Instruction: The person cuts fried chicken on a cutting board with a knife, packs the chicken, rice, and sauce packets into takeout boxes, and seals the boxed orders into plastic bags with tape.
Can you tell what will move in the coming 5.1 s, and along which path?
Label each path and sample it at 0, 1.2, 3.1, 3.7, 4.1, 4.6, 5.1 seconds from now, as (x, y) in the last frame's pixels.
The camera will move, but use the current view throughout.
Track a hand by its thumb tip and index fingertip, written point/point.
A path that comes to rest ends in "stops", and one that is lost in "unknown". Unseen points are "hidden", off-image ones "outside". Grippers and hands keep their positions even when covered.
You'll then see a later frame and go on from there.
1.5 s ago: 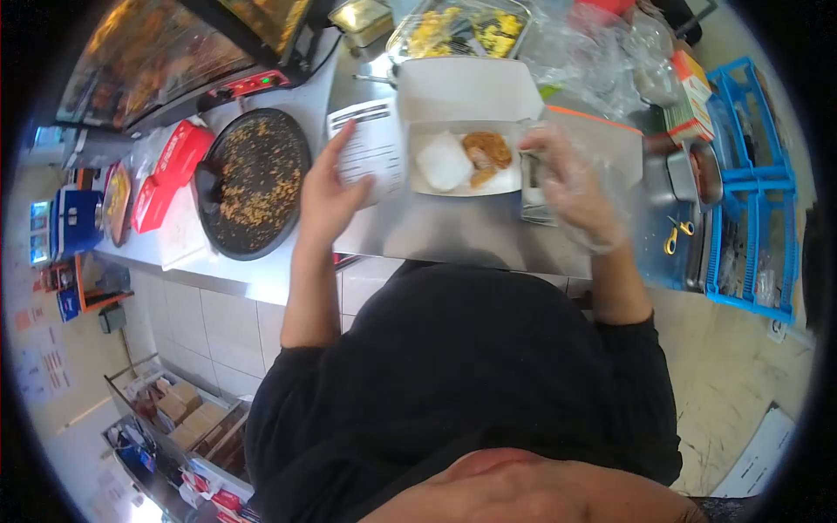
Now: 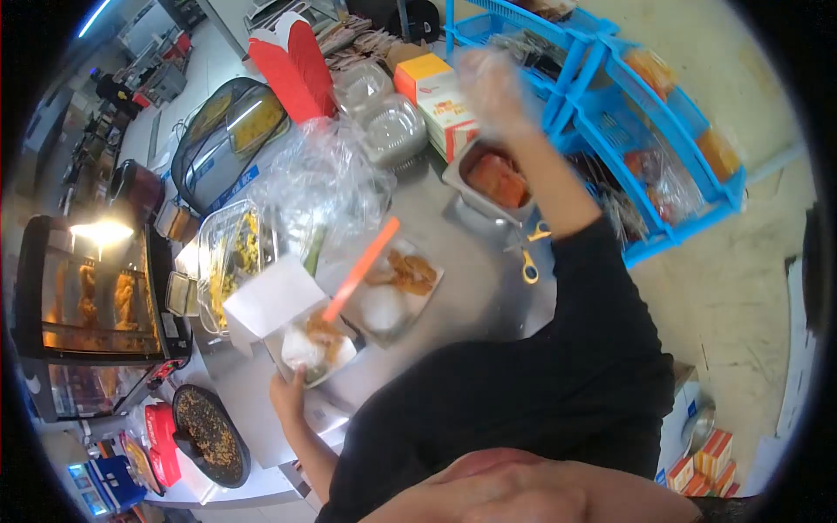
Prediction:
blue meal box with white inner lid: (303, 333) (303, 338) (301, 363) (301, 363) (301, 363) (301, 363) (332, 391)
meal box with orange-edged lid: (390, 285) (390, 285) (390, 285) (390, 285) (390, 285) (398, 291) (482, 463)
printed order receipt: (324, 412) (320, 422) (224, 384) (202, 387) (161, 369) (204, 433) (297, 427)
dark sauce packet: hidden (384, 312) (397, 301) (397, 301) (397, 301) (397, 301) (482, 499)
dark sauce packet: hidden (376, 300) (300, 370) (300, 370) (300, 370) (300, 370) (473, 501)
left hand: (302, 368)/(289, 373) (290, 378)/(285, 377) (282, 404)/(223, 393) (285, 387)/(201, 410) (196, 387)/(154, 388) (239, 379)/(225, 386) (308, 400)/(308, 387)
right hand: (466, 77)/(470, 73) (398, 283)/(385, 277) (403, 117)/(423, 89) (220, 388)/(191, 348) (284, 435)/(244, 422) (443, 297)/(448, 294) (497, 503)/(490, 497)

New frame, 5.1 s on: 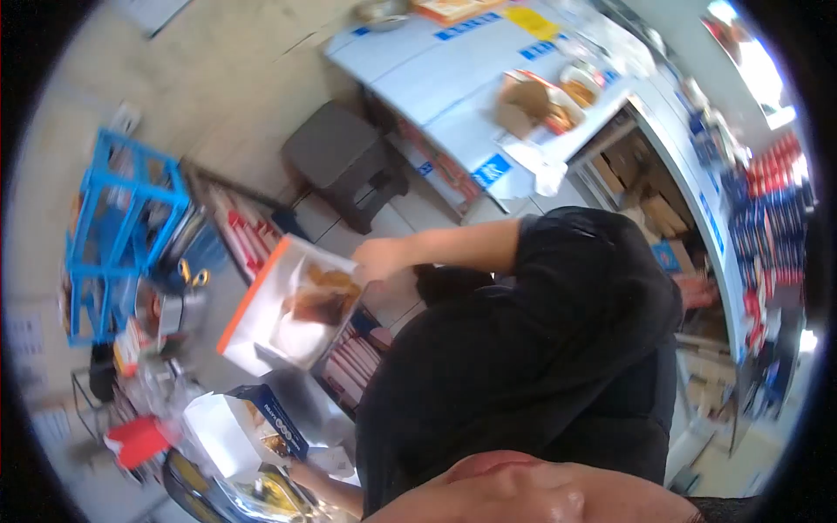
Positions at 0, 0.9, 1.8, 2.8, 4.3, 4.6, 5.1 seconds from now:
blue meal box with white inner lid: (251, 431) (547, 31) (541, 17) (534, 21) stops
meal box with orange-edged lid: (301, 307) (658, 124) (585, 34) stops
printed order receipt: (333, 460) (532, 61) (517, 60) (527, 54) stops
dark sauce packet: (318, 307) (669, 133) (589, 38) (589, 38) (589, 38) (589, 38) hidden
dark sauce packet: (360, 305) (537, 33) (525, 26) (525, 26) (525, 26) (525, 26) hidden
small red-green-white fried chicken box: (578, 86) (578, 86) (578, 86) (578, 86) (583, 87) (575, 95) (636, 94)
small red-green-white fried chicken box: (557, 115) (557, 115) (557, 115) (557, 115) (557, 115) (547, 105) (615, 91)
brown kraft food box: (523, 105) (523, 105) (523, 105) (523, 105) (524, 103) (496, 113) (549, 78)
printed order receipt: (536, 163) (536, 163) (536, 163) (536, 163) (539, 144) (507, 161) (560, 111)
left hand: (280, 449)/(287, 446) (529, 27)/(522, 34) (510, 60)/(503, 52) (769, 146)/(771, 145) (512, 105)/(506, 130) (484, 129)/(475, 141) (533, 87)/(528, 96)
right hand: (360, 274)/(366, 279) (684, 147)/(677, 146) (556, 39)/(552, 37) (628, 123)/(623, 122) (584, 110)/(580, 108) (580, 118)/(579, 119) (650, 114)/(647, 113)

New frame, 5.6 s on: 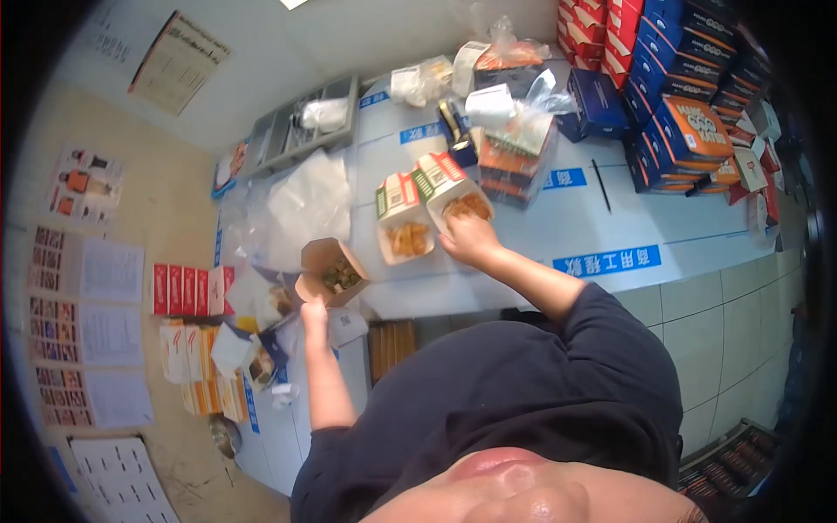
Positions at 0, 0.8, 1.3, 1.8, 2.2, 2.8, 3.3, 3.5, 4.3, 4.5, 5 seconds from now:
brown kraft food box: (332, 273) (356, 256) (355, 252) (361, 241) (362, 232) stops
printed order receipt: (345, 327) hidden hidden hidden hidden (271, 113) (315, 79) (318, 95) (358, 77) (371, 72) (412, 58)
plastic bag of boxes with yellow-white box on top: (515, 154) (463, 74) (374, 110) (410, 75) (411, 67) stops
printed order receipt: (489, 105) (426, 27) (344, 52) (361, 85) (359, 90) (341, 71) (419, 86) (441, 73) (390, 92) (412, 104) (405, 90)
blue tape dispenser: (456, 133) (456, 133) (456, 133) (456, 133) (456, 133) (456, 133) (456, 133) (456, 133) (441, 91) (426, 67) (426, 67)
left hand: (317, 293)/(319, 299) (335, 264)/(346, 269) (339, 253)/(344, 260) (341, 244)/(346, 250) (332, 238)/(336, 240) (304, 148)/(304, 145) (306, 100)/(317, 105) (301, 113)/(290, 134) (381, 88)/(386, 94) (403, 102)/(402, 107) (398, 83)/(403, 88)
right hand: (445, 232)/(456, 231) (460, 17)/(457, 20) (378, 73)/(381, 74) (401, 52)/(407, 47) (385, 102)/(376, 91) (367, 66)/(370, 63) (446, 88)/(452, 84) (469, 79)/(474, 75) (464, 100)/(477, 89) (422, 91)/(428, 90) (456, 98)/(462, 97)

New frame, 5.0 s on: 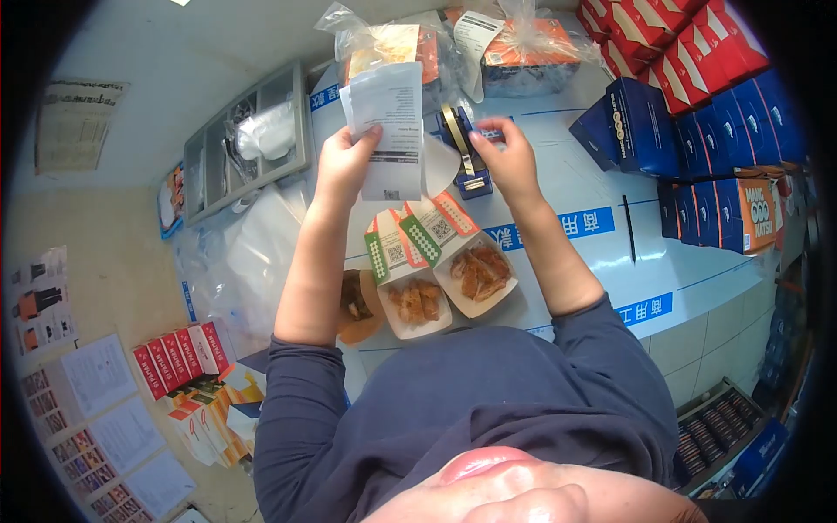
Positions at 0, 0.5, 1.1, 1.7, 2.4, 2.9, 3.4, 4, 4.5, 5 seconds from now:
printed order receipt: (439, 163) (410, 170) (361, 128) (329, 111) (328, 113) (428, 157) (440, 119) (453, 76) (457, 69) (423, 123)
printed order receipt: (390, 131) (411, 128) (437, 126) (403, 57) (411, 68) (432, 52) (432, 52) (460, 13) (450, 43) (404, 61)
strip of clear tape: hidden (472, 166) (470, 105) (396, 6) hidden hidden hidden hidden hidden hidden
strip of clear tape: hidden hidden hidden hidden hidden (470, 164) (497, 190) stops
left hand: (378, 123)/(386, 123) (426, 190)/(460, 167) (411, 147)/(417, 143) (371, 78)/(386, 53) (372, 88)/(391, 56) (431, 183)/(453, 166) (418, 137)/(424, 138) outside/(457, 34) (439, 34)/(440, 44) (387, 73)/(372, 86)
right hand: (471, 137)/(478, 128) (477, 177)/(479, 178) (474, 114)/(484, 109) (395, 18)/outside (413, 30)/(423, 29) (467, 156)/(471, 157) (488, 206)/(495, 208) (496, 206)/(499, 208) (489, 200)/(497, 200) (510, 198)/(516, 196)

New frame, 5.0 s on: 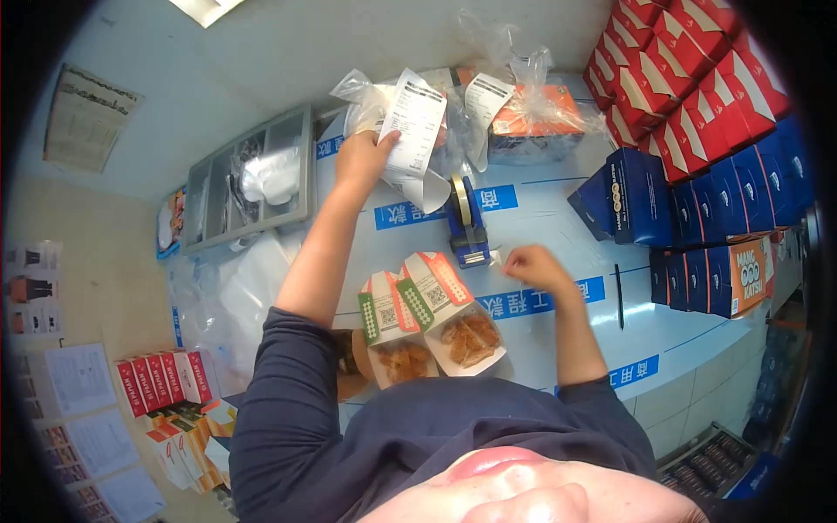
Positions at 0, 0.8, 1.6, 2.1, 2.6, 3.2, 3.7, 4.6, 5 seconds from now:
printed order receipt: (426, 191) (334, 162) (275, 300) (253, 384) (259, 428) (224, 349) (340, 386) (531, 407) (528, 401)
printed order receipt: (413, 124) (413, 106) (405, 123) (412, 131) (412, 131) (412, 131) (412, 131) hidden hidden
plastic bag with orange-blue box and receipt: (531, 118) (531, 118) (531, 118) (527, 120) (557, 139) outside hidden hidden hidden
black pen: (619, 295) (619, 295) (619, 295) (619, 295) (619, 295) (619, 295) (619, 295) (569, 387) (550, 396)
left hand: (396, 136)/(379, 147) (393, 141)/(404, 127) (353, 175)/(383, 138) (233, 385)/(235, 357) (242, 424)/(240, 405) (224, 363)/(225, 350) unknown
right hand: (504, 270)/(510, 268) (411, 128)/(438, 124) (457, 152)/(466, 153) (526, 110)/(541, 102) (579, 99)/(577, 97) unknown

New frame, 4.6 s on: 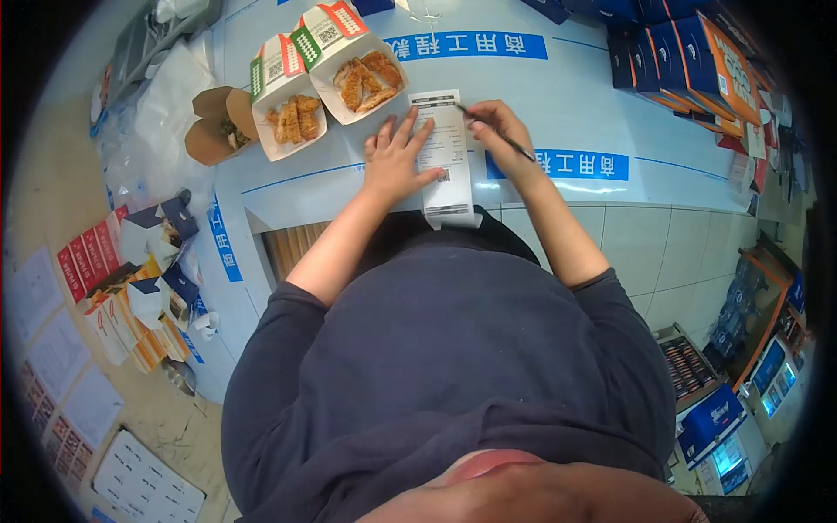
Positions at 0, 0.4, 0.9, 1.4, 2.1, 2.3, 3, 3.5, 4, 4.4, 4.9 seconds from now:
small red-green-white fried chicken box: (358, 71) (358, 71) (358, 71) (358, 71) (360, 64) (388, 107) (400, 157) (387, 139) (393, 53) stops
small red-green-white fried chicken box: (288, 107) (288, 107) (288, 107) (288, 107) (288, 107) (288, 107) (288, 107) (288, 107) (319, 125) (350, 176) (353, 197)
printed order receipt: (443, 154) (441, 145) (441, 145) (439, 149) (470, 56) (474, 43) stops
black pen: (498, 133) (477, 157) (492, 136) (482, 129) (486, 61) (493, 39) stops
left hand: (440, 171)/(433, 124) (438, 178)/(423, 119) (439, 177)/(423, 117) (439, 178)/(422, 115) (353, 110)/(340, 103) (367, 138)/(353, 130) (373, 174)/(367, 146) (371, 172)/(362, 163) (307, 166)/(296, 163) (308, 184)/(302, 168) (346, 225)/(311, 185)
right hand: (476, 122)/(478, 116) (447, 145)/(455, 147) (454, 133)/(463, 142) (442, 126)/(455, 140) (488, 52)/(470, 33) (419, 58)/(431, 47) (425, 180)/(384, 119) (392, 180)/(374, 119) (365, 109)/(360, 67) (367, 138)/(355, 123) (380, 232)/(324, 180)

